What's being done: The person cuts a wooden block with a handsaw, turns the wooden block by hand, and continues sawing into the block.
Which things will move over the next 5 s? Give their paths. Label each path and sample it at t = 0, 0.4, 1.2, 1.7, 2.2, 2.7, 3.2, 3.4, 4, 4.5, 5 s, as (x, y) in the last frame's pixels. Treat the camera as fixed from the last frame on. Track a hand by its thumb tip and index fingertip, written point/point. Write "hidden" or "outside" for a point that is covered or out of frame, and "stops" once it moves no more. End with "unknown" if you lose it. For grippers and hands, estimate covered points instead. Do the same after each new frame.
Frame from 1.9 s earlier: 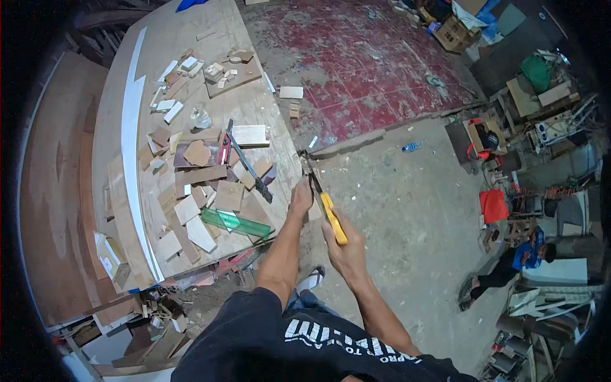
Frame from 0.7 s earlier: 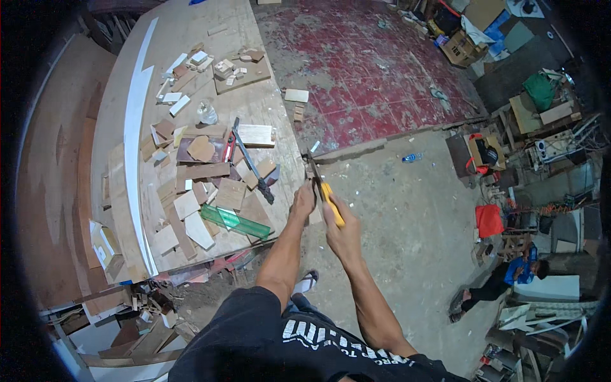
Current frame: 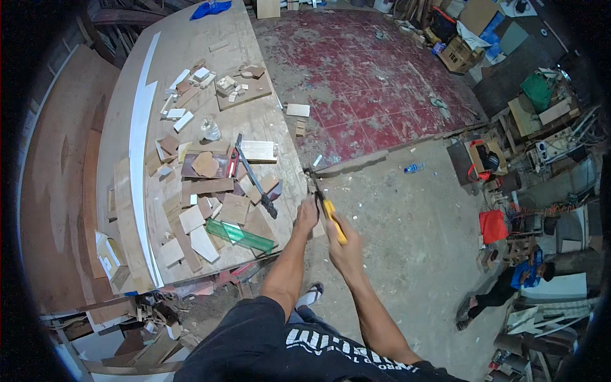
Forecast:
handsaw with yellow handle: (324, 199) (325, 198) (318, 197) (329, 209) (319, 213) (317, 196) (323, 199) (321, 210) (323, 207) (318, 199) (323, 187)
right hand: (330, 223)/(332, 213) (329, 228)/(331, 218) (338, 221)/(340, 213) (335, 235)/(338, 223) (320, 247)/(332, 225) (320, 228)/(328, 213) (323, 225)/(330, 213) (321, 234)/(329, 221) (325, 231)/(332, 220) (327, 225)/(330, 216) (325, 206)/(327, 198)

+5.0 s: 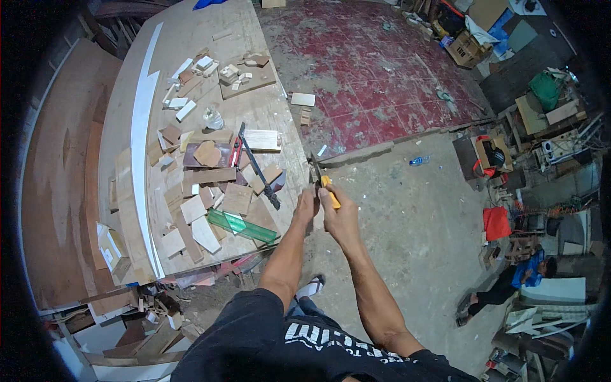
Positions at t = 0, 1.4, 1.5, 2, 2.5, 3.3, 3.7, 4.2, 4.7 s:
handsaw with yellow handle: (323, 179) (313, 197) (325, 198) (311, 182) (320, 200) (303, 181) (317, 198) (315, 180) (316, 189)
wooden block: (312, 180) (305, 184) (316, 184) (304, 180) (307, 182) (297, 180) (305, 182) stops
right hand: (324, 198)/(326, 190) (311, 222)/(321, 203) (321, 221)/(329, 208) (321, 204)/(323, 197) (322, 221)/(326, 211) (315, 210)/(318, 203) (320, 217)/(323, 207) (317, 206)/(318, 198) (322, 204)/(323, 198)

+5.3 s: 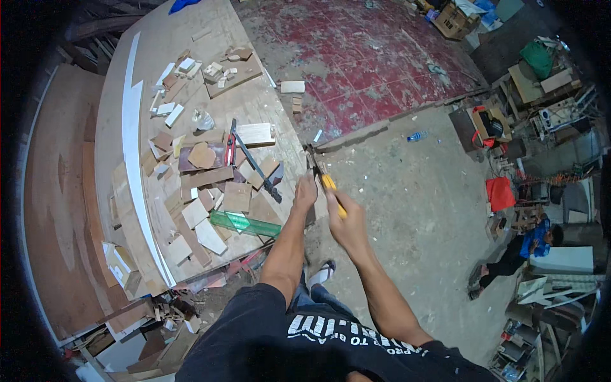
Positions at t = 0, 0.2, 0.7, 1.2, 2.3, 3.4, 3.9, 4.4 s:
handsaw with yellow handle: (323, 175) (314, 170) (376, 197) (336, 205) (320, 192) (316, 169) (328, 186) (313, 166)
wooden block: (310, 168) (305, 170) (298, 177) (304, 173) (308, 171) (309, 172) (312, 169) (307, 171)
left hand: (302, 174)/(303, 178) (313, 175)/(321, 179) (295, 166)/(300, 178) (302, 169)/(304, 173) (310, 174)/(312, 177) stops
right hand: (320, 193)/(320, 187) (321, 185)/(324, 173) (393, 240)/(398, 219) (342, 243)/(353, 223) (324, 229)/(337, 206) (314, 200)/(321, 187) (329, 208)/(334, 196) (320, 189)/(323, 179)

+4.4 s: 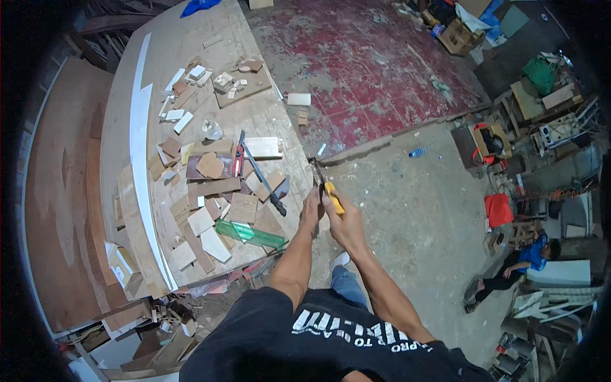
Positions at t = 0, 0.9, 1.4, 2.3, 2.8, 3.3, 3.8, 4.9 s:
handsaw with yellow handle: (325, 184) (328, 192) (329, 196) (334, 198) (320, 180) (320, 179) (322, 178) (330, 187)
right hand: (330, 206)/(333, 197) (332, 205)/(333, 196) (332, 219)/(335, 208) (336, 214)/(340, 203) (330, 195)/(334, 190) (324, 199)/(329, 185) (325, 191)/(329, 181) (336, 210)/(339, 201)

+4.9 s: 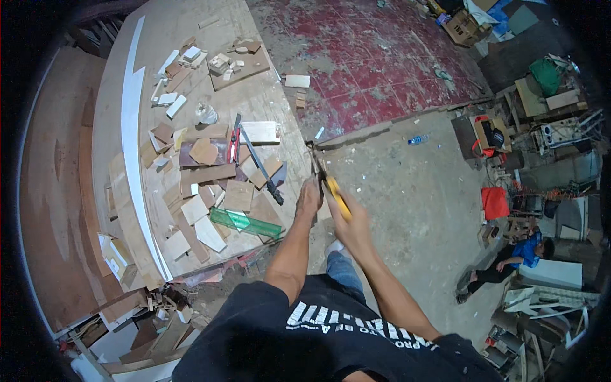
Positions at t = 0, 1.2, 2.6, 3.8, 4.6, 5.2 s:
right hand: (333, 201)/(336, 192) (329, 193)/(332, 186) (334, 203)/(334, 197) (330, 182)/(330, 178) (334, 194)/(335, 186) (337, 192)/(337, 187)

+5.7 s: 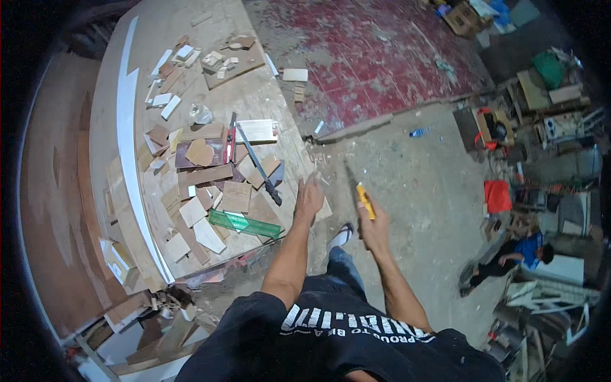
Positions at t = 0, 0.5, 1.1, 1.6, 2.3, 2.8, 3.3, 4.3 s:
handsaw with yellow handle: (357, 186) (361, 202) (374, 210) (388, 230) (389, 227) (389, 230) stops
wooden block: (317, 179) (299, 185) (315, 180) (340, 192) (338, 206) (333, 205) (335, 207) (310, 196)
left hand: (315, 180)/(311, 173) (295, 173)/(295, 176) (320, 191)/(315, 179) (341, 203)/(338, 183) (337, 212)/(335, 191) (338, 215)/(334, 200) (336, 216)/(333, 200) (304, 187)/(302, 181)
right hand: (359, 207)/(362, 198) (372, 235)/(369, 225) (384, 247)/(383, 236) (394, 259)/(394, 248) (396, 253)/(397, 243) (397, 257)/(398, 247) stops

